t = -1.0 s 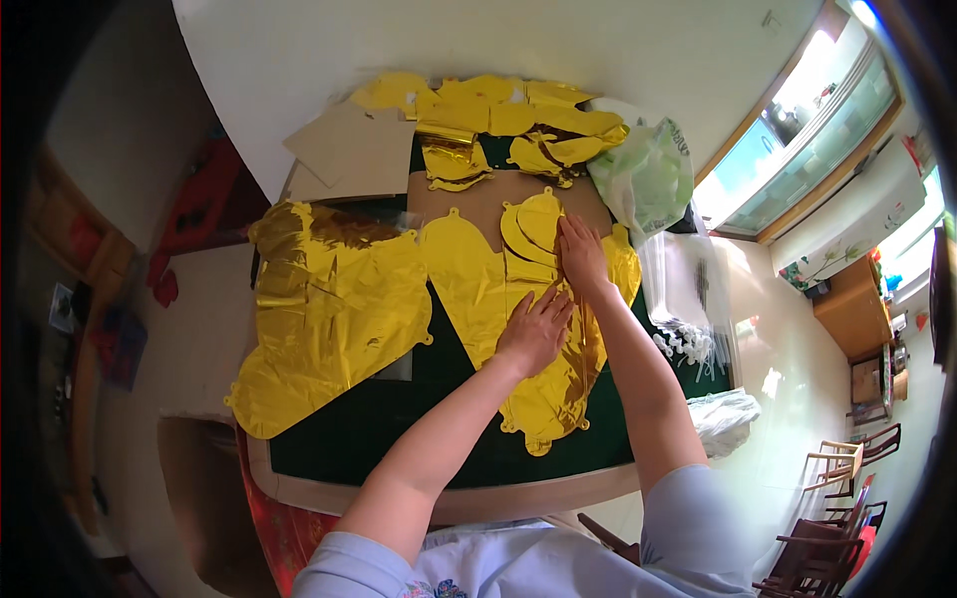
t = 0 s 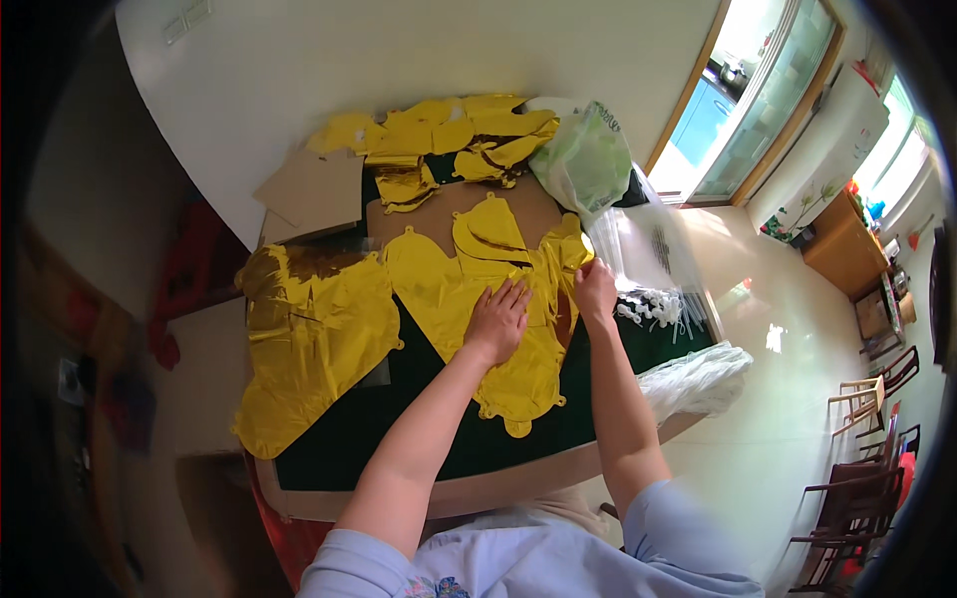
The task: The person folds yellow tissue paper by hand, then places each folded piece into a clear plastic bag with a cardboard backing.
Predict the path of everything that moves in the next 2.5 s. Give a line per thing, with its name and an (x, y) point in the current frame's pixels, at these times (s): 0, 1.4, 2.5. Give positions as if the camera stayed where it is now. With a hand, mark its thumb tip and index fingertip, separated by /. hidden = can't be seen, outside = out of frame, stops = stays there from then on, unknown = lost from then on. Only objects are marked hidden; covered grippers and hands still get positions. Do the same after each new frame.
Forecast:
right hand: (577, 271)/(587, 272) (530, 290)/(526, 271) (545, 344)/(536, 295)

